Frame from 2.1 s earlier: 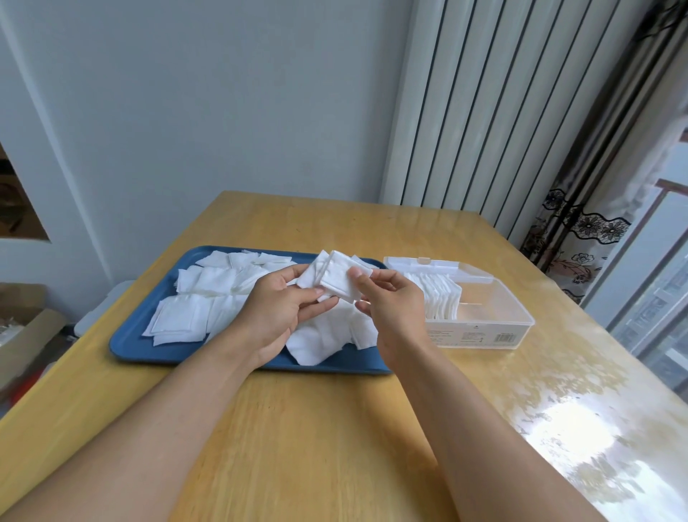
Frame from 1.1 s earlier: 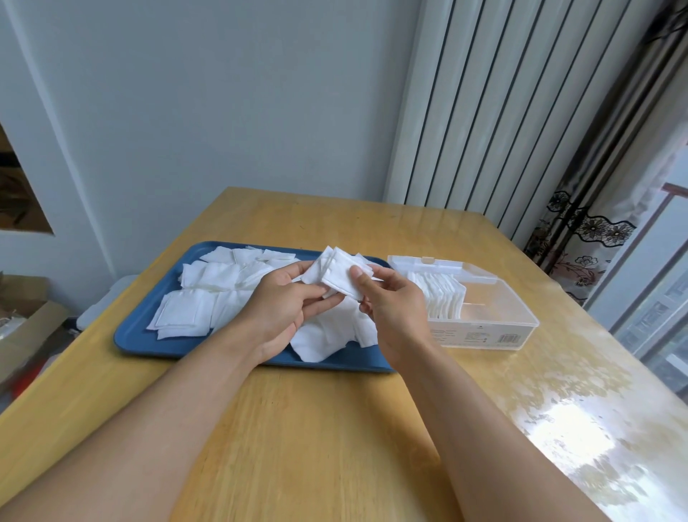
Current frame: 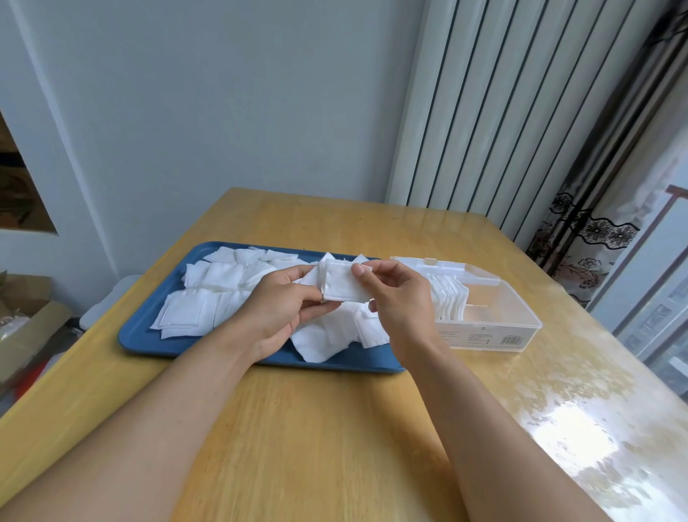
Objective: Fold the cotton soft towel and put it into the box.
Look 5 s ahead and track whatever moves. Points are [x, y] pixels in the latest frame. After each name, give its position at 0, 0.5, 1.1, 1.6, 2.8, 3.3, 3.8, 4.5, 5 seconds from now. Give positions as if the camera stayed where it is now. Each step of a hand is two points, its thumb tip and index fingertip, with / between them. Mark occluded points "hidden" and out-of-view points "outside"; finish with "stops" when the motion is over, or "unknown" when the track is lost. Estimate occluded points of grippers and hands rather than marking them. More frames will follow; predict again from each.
stack of white cotton pads: [343, 280] [342, 279] [340, 288] [343, 288] [287, 265] [285, 267] [298, 279] [312, 284] [306, 272]
white cotton pad: [319, 339] [319, 339] [319, 339] [319, 339] [319, 339] [319, 339] [315, 342] [349, 279] [348, 268]
left hand: [323, 298]/[334, 278] [327, 297]/[342, 279] [313, 288]/[339, 283] [326, 273]/[346, 284] [292, 261]/[299, 258] [287, 264]/[295, 258] [298, 274]/[308, 272] [334, 270]/[338, 270] [329, 268]/[329, 263]
right hand: [356, 265]/[362, 270] [348, 270]/[353, 282] [346, 276]/[347, 276] [350, 271]/[348, 281] [345, 297]/[346, 284] [327, 330]/[330, 303] [315, 358]/[347, 352] [355, 272]/[367, 270] [366, 263]/[369, 270]

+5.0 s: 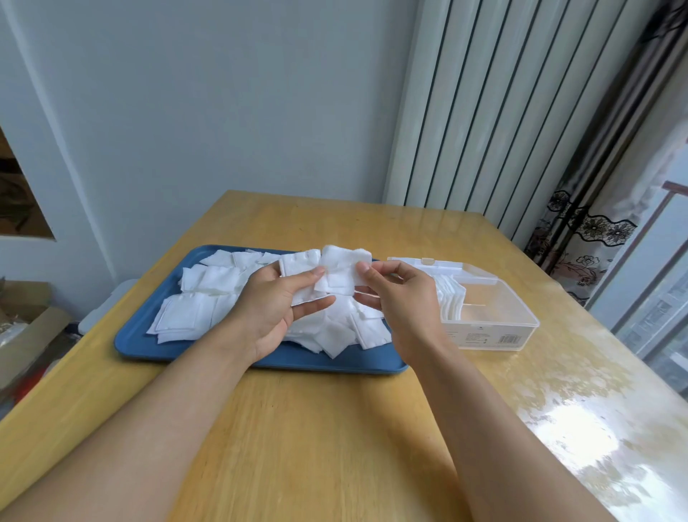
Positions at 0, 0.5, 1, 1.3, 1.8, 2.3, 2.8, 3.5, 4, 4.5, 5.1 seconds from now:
stack of white cotton pads: [302, 274] [302, 284] [313, 291] [310, 292] [309, 297] [315, 294] [305, 288] [277, 274] [300, 289] [301, 281] [302, 283]
white cotton pad: [344, 269] [339, 286] [348, 292] [345, 292] [349, 296] [318, 292] hidden hidden hidden hidden hidden
white cotton pad: [334, 338] [334, 338] [334, 338] [334, 338] [334, 338] [334, 338] [334, 338] [319, 331] [328, 286] [333, 287] [335, 283]
left hand: [325, 270]/[325, 265] [325, 285]/[320, 278] [344, 287]/[343, 280] [338, 290]/[334, 281] [336, 289]/[336, 283] [305, 269]/[341, 283] [309, 272]/[319, 278] [280, 277]/[286, 265] [311, 260]/[322, 270] [327, 277]/[325, 266] [314, 269]/[325, 269]
right hand: [362, 264]/[365, 271] [352, 273]/[342, 268] [353, 273]/[348, 266] [355, 268]/[357, 264] [353, 285]/[351, 276] [335, 302]/[322, 299] [332, 286]/[330, 291] [307, 341]/[299, 311] [330, 290]/[342, 278] [337, 278]/[349, 273] [349, 272]/[354, 276]

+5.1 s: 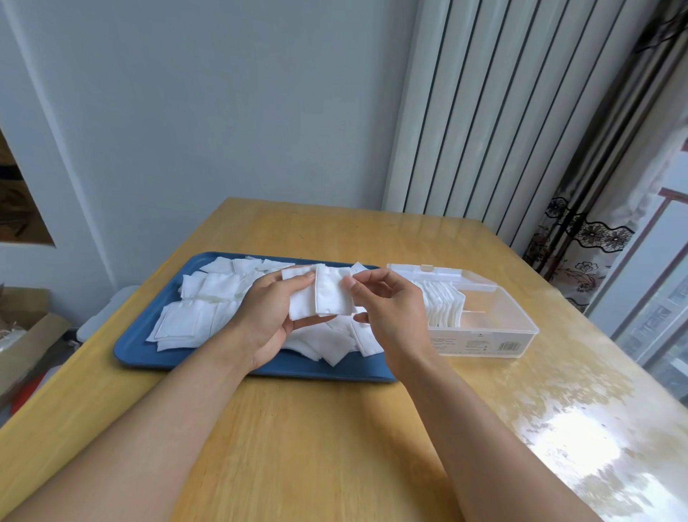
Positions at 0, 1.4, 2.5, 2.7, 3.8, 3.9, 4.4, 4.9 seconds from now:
stack of white cotton pads: [302, 291] [310, 295] [332, 289] [337, 299] [463, 303] [468, 302] [464, 305] [467, 309]
left hand: [314, 276]/[325, 276] [324, 282]/[330, 279] [329, 291]/[312, 273] [333, 294]/[330, 294] [325, 287]/[326, 273] [324, 285]/[325, 274] [320, 281]/[326, 275] [296, 281]/[301, 273]
right hand: [348, 279]/[354, 284] [347, 285]/[349, 290] [361, 277]/[352, 270] [341, 303]/[330, 280] [466, 280]/[472, 291] [477, 277]/[482, 292] [483, 297]/[464, 296] [369, 303]/[360, 280]

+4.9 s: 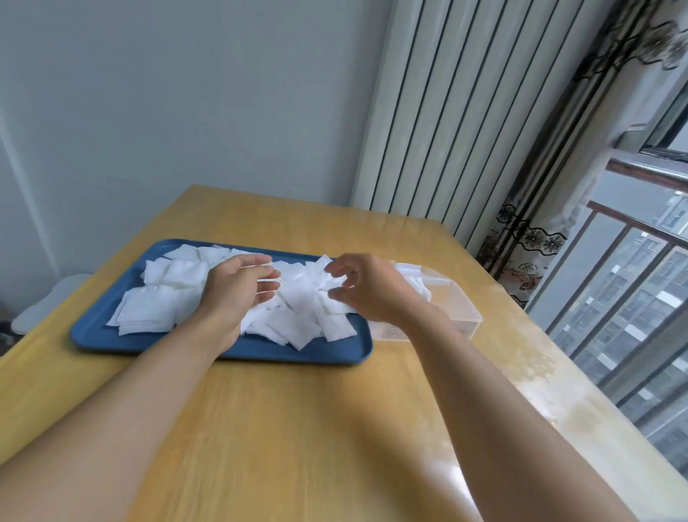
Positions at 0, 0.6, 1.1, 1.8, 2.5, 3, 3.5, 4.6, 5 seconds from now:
bunch of white cotton pads: hidden hidden [315, 264] [300, 286] [284, 283] [284, 287] [275, 281] [284, 274] [283, 267]
white cotton pad: hidden hidden hidden hidden [316, 310] [315, 306] [313, 283] [307, 280] [313, 290]
left hand: [264, 269]/[270, 262] [250, 266]/[254, 259] [277, 263]/[280, 262] [295, 276]/[289, 273] [280, 274]/[273, 265] [280, 284]/[282, 271] [271, 274]/[275, 268] [279, 264]/[291, 274] [275, 265]/[285, 270]
right hand: [334, 291]/[327, 270] [285, 288]/[282, 274] [290, 273]/[301, 250] [284, 301]/[306, 257] [341, 320]/[330, 285] [341, 300]/[327, 306] [349, 277]/[338, 245] [309, 274]/[314, 261] [311, 277]/[318, 268]

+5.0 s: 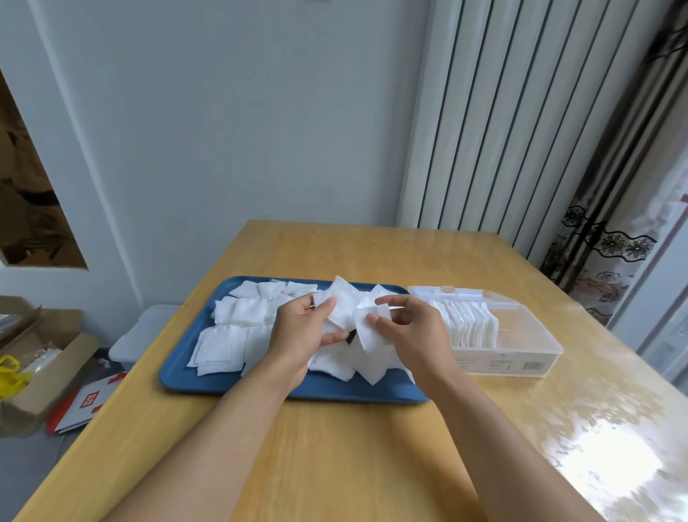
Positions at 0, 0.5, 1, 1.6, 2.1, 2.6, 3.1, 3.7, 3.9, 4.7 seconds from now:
bunch of white cotton pads: [341, 302] [352, 316] [350, 324] [360, 326] [325, 313] [351, 314] [315, 308] [319, 309] [322, 311] [349, 317]
white cotton pad: [372, 326] [362, 315] [364, 315] hidden hidden hidden hidden hidden hidden hidden
white cotton pad: [372, 365] [372, 365] [372, 365] [372, 365] [368, 341] [353, 317] hidden hidden hidden hidden
white cotton pad: hidden hidden hidden hidden hidden hidden [367, 331] [364, 343] [372, 316] [357, 317]
left hand: [333, 301]/[342, 305] [346, 319]/[361, 311] [338, 311]/[354, 316] [355, 313]/[366, 327] [323, 303]/[327, 316] [336, 293]/[356, 307] [314, 296]/[320, 300] [322, 298]/[320, 312] [320, 303]/[327, 307] [340, 302]/[357, 306]
right hand: [369, 312]/[376, 303] [362, 319]/[373, 308] [379, 305]/[382, 305] [361, 314]/[376, 300] [373, 330]/[384, 332] [359, 314]/[365, 319] [363, 349]/[369, 323] [362, 340]/[361, 346] [388, 311]/[379, 314] [361, 317]/[367, 321]

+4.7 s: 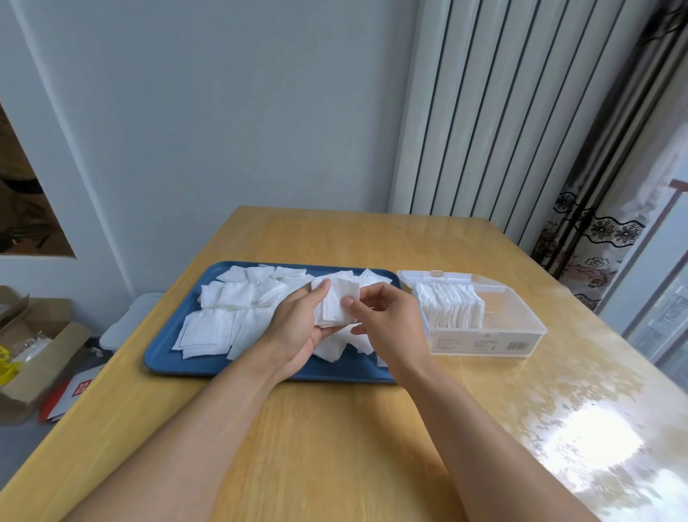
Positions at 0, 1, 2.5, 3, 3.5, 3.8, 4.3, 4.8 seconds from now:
bunch of white cotton pads: [335, 300] [334, 305] [330, 295] [337, 299] [336, 299] [339, 300] [357, 308] [450, 248]
left hand: [326, 285]/[344, 289] [324, 293]/[358, 293] [301, 275]/[322, 278] [315, 279]/[343, 283] [314, 272]/[348, 286] [338, 294]/[348, 286] [354, 309]/[322, 264] [360, 312]/[353, 272]
right hand: [347, 300]/[353, 303] [337, 303]/[349, 303] [345, 304]/[353, 311] [342, 305]/[355, 316] [344, 306]/[352, 300] [347, 301]/[360, 292] [364, 289]/[370, 301] [450, 238]/[449, 243]

